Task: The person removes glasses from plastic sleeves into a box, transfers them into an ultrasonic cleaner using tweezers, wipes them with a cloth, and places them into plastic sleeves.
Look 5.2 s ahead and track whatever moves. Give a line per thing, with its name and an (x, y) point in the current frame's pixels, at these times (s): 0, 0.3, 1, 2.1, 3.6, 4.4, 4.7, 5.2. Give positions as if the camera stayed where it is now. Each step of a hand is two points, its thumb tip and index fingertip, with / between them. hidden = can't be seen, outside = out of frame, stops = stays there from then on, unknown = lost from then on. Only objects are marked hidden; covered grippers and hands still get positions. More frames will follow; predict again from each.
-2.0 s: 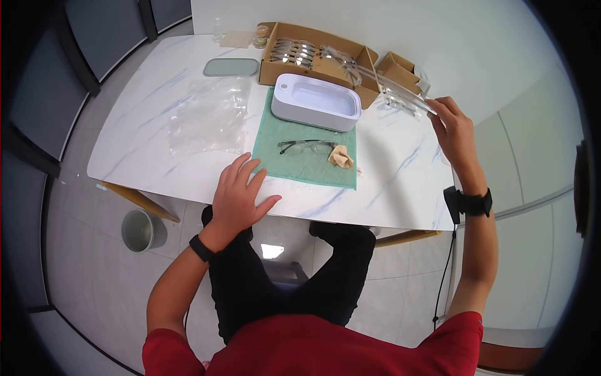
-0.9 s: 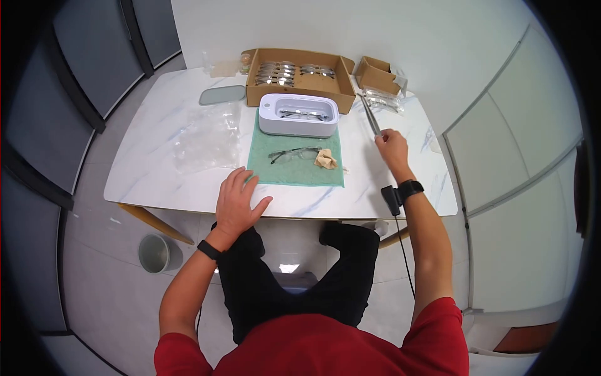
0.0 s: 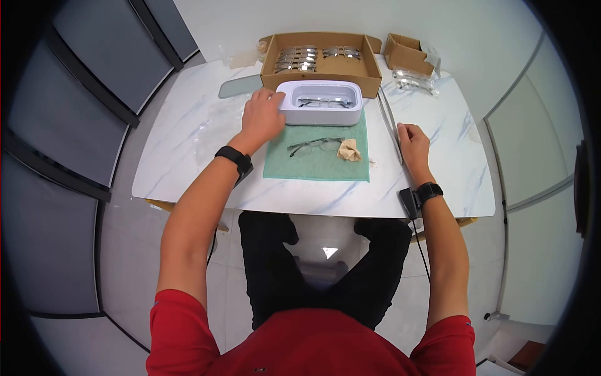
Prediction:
beige wiping cloth: (349, 150) (349, 150) (349, 150) (305, 155) (308, 171) (343, 153) stops
dark-framed glasses: (316, 145) (316, 145) (315, 144) (299, 157) (319, 147) (306, 176) (316, 169) (316, 172)
left hand: (277, 114)/(281, 97) (277, 112)/(281, 95) (296, 150)/(293, 140) (288, 164)/(291, 160) (293, 169)/(296, 167) (279, 187)/(282, 184) (253, 160)/(248, 164) (243, 150)/(237, 155)
right hand: (400, 125)/(402, 129) (401, 126)/(402, 129) (403, 124)/(403, 128) (307, 162)/(305, 155) (315, 167)/(307, 163) (333, 169)/(330, 166) (344, 169)/(341, 166) (345, 177)/(343, 174)

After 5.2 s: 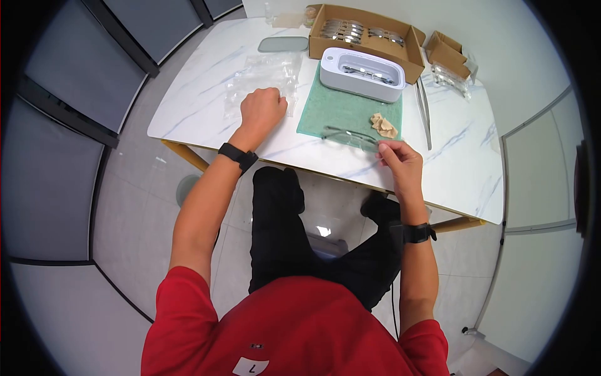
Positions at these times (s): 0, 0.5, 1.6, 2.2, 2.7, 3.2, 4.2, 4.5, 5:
dark-framed glasses: (351, 137) (300, 121) (302, 132) (281, 145) (313, 150) (341, 148) (461, 99) (456, 92) (449, 92)
clear plastic sleeve: (247, 102) (247, 105) (267, 126) (278, 146) (311, 152) (344, 150) (463, 99) (457, 93) (450, 93)
left hand: (281, 101)/(273, 106) (269, 118)/(265, 121) (300, 141)/(293, 144) (321, 156)/(316, 158) (283, 141)/(281, 134) (315, 146)/(313, 138) (307, 131)/(307, 114) (312, 131)/(311, 126) (311, 132)/(310, 125)
right hand: (382, 147)/(380, 144) (326, 138)/(328, 132) (317, 143)/(325, 140) (323, 149)/(324, 143) (347, 150)/(347, 145) (372, 154)/(369, 137) (473, 106)/(472, 103) (467, 101)/(468, 98) (471, 101)/(480, 98)

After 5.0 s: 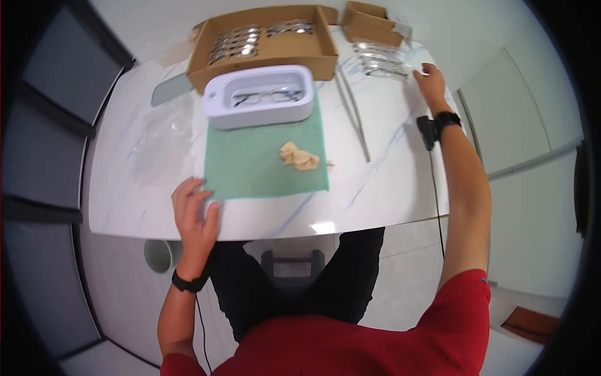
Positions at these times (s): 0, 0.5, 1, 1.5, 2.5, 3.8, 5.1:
long metal tweezers: (354, 111) (354, 111) (354, 111) (384, 76) (296, 93) (297, 150) (304, 28)
dark-framed glasses: (267, 96) (267, 96) (267, 96) (267, 96) (267, 83) (250, 143) (252, 143)
left hand: (213, 203)/(209, 197) (212, 204)/(206, 199) (214, 205)/(204, 205) (212, 206)/(205, 210) stops
right hand: (413, 71)/(423, 64) (300, 163)/(290, 145) (342, 129)/(358, 108) (394, 126)/(398, 109) (365, 113)/(352, 98) (369, 162)/(350, 145) (338, 31)/(332, 29)

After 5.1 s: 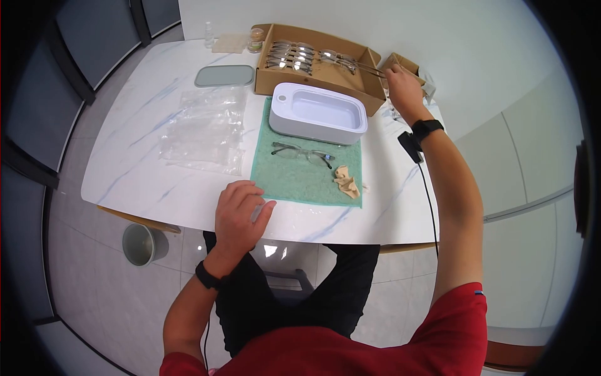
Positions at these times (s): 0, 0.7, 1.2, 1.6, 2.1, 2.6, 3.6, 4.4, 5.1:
long metal tweezers: (366, 69) (392, 109) (380, 127) (423, 112) (387, 132) (388, 147) stops
beige wiping cloth: (346, 181) (346, 181) (346, 181) (346, 181) (346, 181) (346, 181) (346, 181) (344, 176) (318, 176)
dark-framed glasses: (302, 154) (302, 154) (302, 154) (302, 154) (302, 154) (302, 154) (302, 154) (310, 155) (315, 170)
dark-framed glasses: (338, 61) (337, 90) (325, 114) stops
left hand: (271, 205)/(262, 206) (272, 203)/(263, 207) (271, 202)/(262, 206) (271, 203)/(262, 206) (271, 202)/(262, 206) (275, 195)/(269, 182) (296, 131)/(284, 102) (284, 158)/(283, 149) (299, 190)/(298, 188)
right hand: (393, 81)/(388, 77) (446, 142)/(442, 131) (424, 140)/(417, 131) (425, 141)/(430, 134) (388, 155)/(394, 151) (406, 154)/(400, 154) (408, 153)/(398, 156) (357, 193)/(357, 175) (319, 197)/(320, 188)

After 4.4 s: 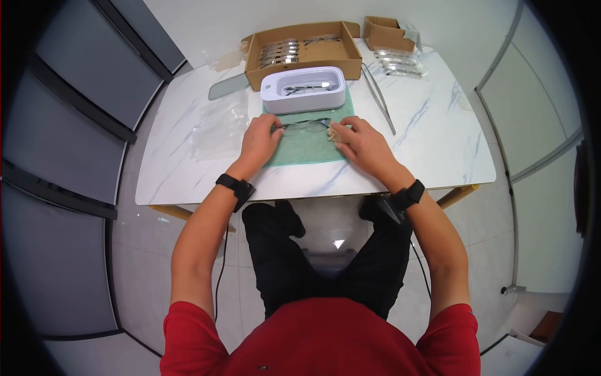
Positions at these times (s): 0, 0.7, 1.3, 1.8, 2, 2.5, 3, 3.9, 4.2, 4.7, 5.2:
beige wiping cloth: (335, 133) (306, 136) (317, 133) (321, 149) (308, 157) (339, 136) stops
dark-framed glasses: (304, 125) (302, 133) (303, 150) (311, 146) (304, 136) (302, 145) (298, 155) (294, 153) (298, 153) (254, 153) (255, 160)
clear plastic sleeve: (218, 152) (218, 152) (218, 152) (218, 152) (218, 152) (218, 152) (218, 152) (203, 149) (200, 145) (211, 152) (212, 156)
left hand: (280, 132)/(277, 125) (288, 151)/(290, 150) (286, 165)/(289, 165) (293, 168)/(297, 170) (291, 161)/(295, 162) (276, 167)/(279, 167) (245, 159)/(244, 156) (232, 146)/(223, 153) (230, 145)/(223, 151) (227, 160)/(222, 166) (228, 162)/(226, 167)
right hand: (344, 143)/(337, 126) (305, 152)/(299, 143) (325, 139)/(323, 132) (325, 144)/(320, 138) (314, 153)/(310, 147) (334, 130)/(333, 116) (323, 156)/(321, 152) (322, 157)/(321, 151) (322, 158)/(323, 152) (280, 166)/(280, 159) (280, 173)/(281, 168)

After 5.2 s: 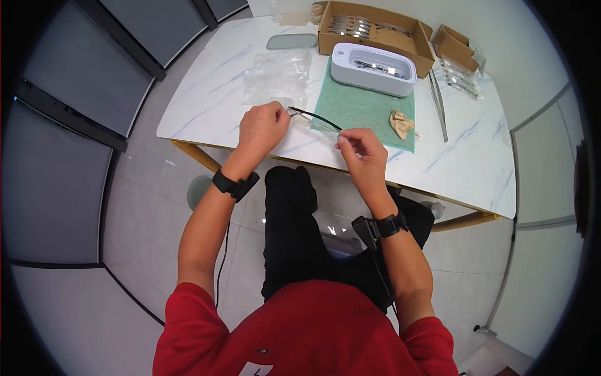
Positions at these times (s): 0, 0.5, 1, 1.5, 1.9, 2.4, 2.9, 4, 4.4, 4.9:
dark-framed glasses: (315, 119) (307, 125) (290, 126) (328, 138) (360, 143) (475, 107) (463, 99) stops
clear plastic sleeve: (266, 102) (270, 112) (290, 125) (328, 139) (361, 144) (475, 108) (464, 100) stops
left hand: (284, 112)/(279, 117) (294, 123)/(286, 128) (321, 141)/(315, 142) (296, 130)/(301, 131) (336, 139)/(337, 136) (355, 145)/(357, 128) (357, 147)/(356, 133) (355, 145)/(349, 135) (352, 146)/(346, 139) (353, 147)/(345, 142)
right hand: (341, 140)/(344, 135) (318, 135)/(320, 130) (323, 136)/(328, 129) (361, 137)/(359, 132) (396, 144)/(393, 130) (493, 116)/(492, 113) (479, 101)/(480, 103) (416, 115)/(420, 105) (440, 116)/(446, 109) (465, 121)/(466, 106)

